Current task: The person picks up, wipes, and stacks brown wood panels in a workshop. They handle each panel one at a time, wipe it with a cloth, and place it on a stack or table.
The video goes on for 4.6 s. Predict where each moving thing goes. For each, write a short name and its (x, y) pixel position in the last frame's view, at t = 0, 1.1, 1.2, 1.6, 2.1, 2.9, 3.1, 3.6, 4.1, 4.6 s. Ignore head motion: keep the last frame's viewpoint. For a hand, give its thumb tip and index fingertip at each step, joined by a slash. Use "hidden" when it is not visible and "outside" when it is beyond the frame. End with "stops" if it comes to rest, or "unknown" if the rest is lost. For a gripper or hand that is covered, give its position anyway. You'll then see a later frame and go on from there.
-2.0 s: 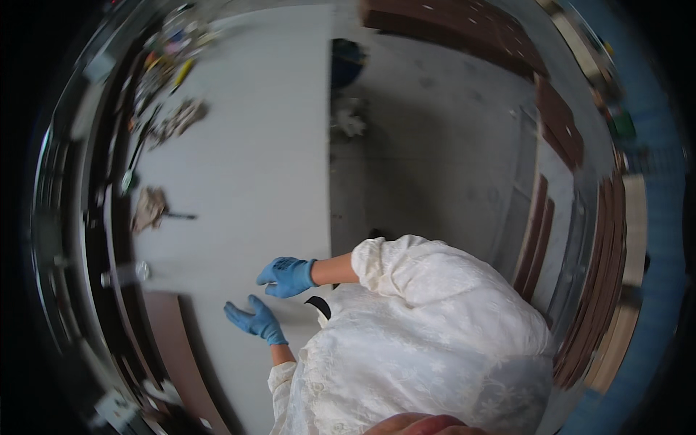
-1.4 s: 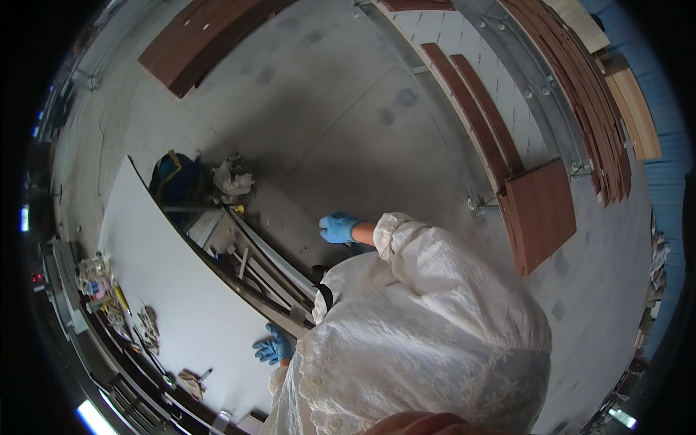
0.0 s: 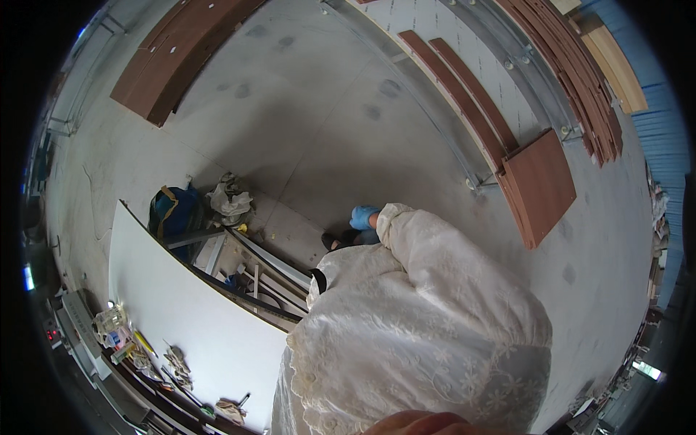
brown wood panel with white label: outside outside outside outside outside outside outside outside outside (360, 431)
right hand: (351, 222)/(356, 219) (311, 302)/(306, 301) (329, 325)/(323, 325) (369, 363)/(362, 360) (409, 393)/(405, 393) (445, 397)/(435, 403) (434, 409)/(425, 410) outside/(354, 426) outside/(348, 431) (351, 429)/(352, 422)

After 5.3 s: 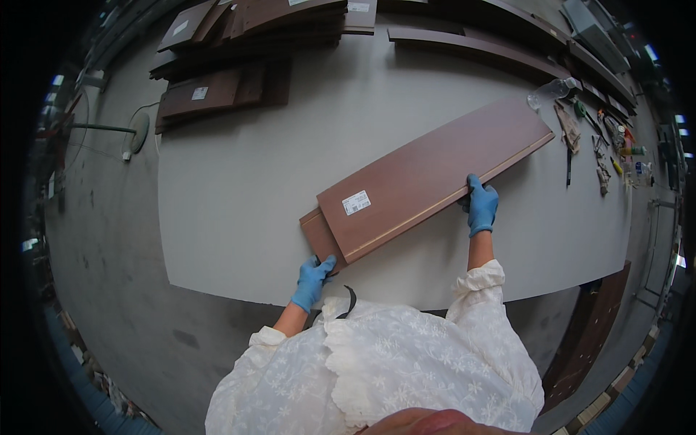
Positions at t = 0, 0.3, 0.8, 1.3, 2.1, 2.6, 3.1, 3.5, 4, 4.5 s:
brown wood panel with white label: (446, 163) (434, 152) (422, 105) (426, 92) (426, 92) (426, 92) (426, 92) (426, 92) hidden hidden
brown wood panel with white label: (320, 237) (409, 226) (417, 203) (424, 205) (502, 339) (568, 400) (580, 385) (596, 391) (594, 400) (595, 402)
left hand: (334, 258)/(333, 259) (347, 266)/(342, 266) (347, 273)/(345, 272) (340, 281)/(341, 278) (362, 319)/(360, 308) (547, 349)/(551, 328) (588, 363)/(587, 372) (604, 368)/(605, 372) (605, 377)/(606, 382) (603, 382)/(603, 386)
right hand: (471, 173)/(472, 186) (461, 156)/(462, 166) (441, 117)/(440, 127) (472, 188)/(480, 189) (522, 329)/(511, 335) (551, 399)/(546, 399) (559, 378)/(568, 381) (578, 389)/(583, 390) (565, 420)/(571, 420) (566, 415)/(570, 418)

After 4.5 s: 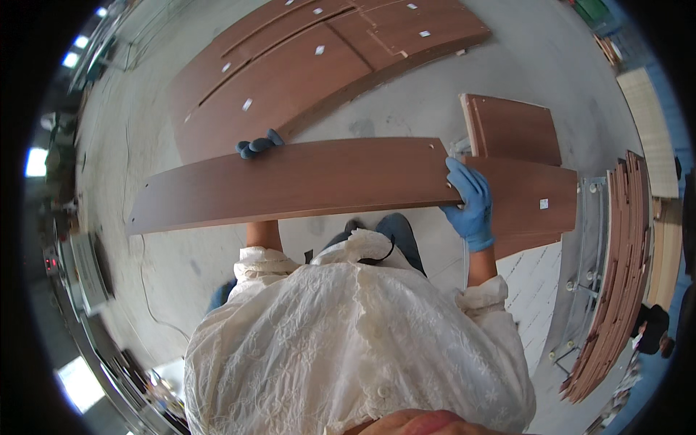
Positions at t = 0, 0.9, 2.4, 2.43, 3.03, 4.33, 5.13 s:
brown wood panel with white label: (299, 179) outside outside outside outside outside outside
left hand: (242, 157)/(242, 159) (365, 3)/(381, 10) outside outside outside outside outside
right hand: (442, 202)/(450, 179) (492, 5)/(490, 12) outside outside outside outside outside

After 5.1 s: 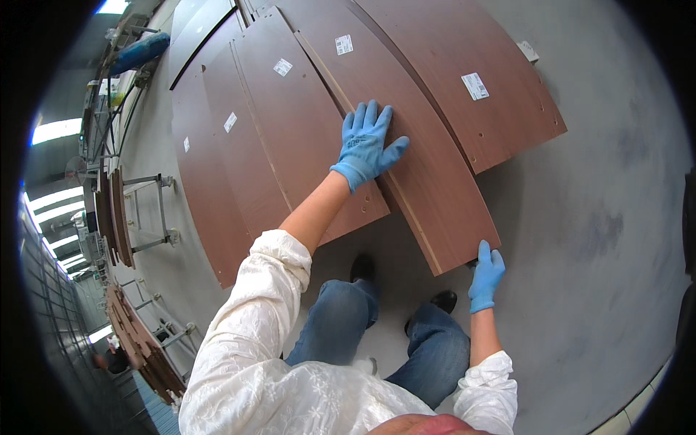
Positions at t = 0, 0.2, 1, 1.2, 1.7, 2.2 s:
brown wood panel with white label: (402, 130) (394, 115) (374, 94) (373, 95) (379, 108) (379, 115)
left hand: (403, 143)/(386, 108) (393, 121)/(372, 86) (372, 86)/(351, 54) (370, 82)/(350, 52) (367, 82)/(345, 54) unknown
right hand: (484, 243)/(480, 260) (465, 228)/(472, 246) (445, 186)/(461, 205) (441, 181)/(460, 199) (420, 195)/(443, 180) (407, 205)/(405, 184)

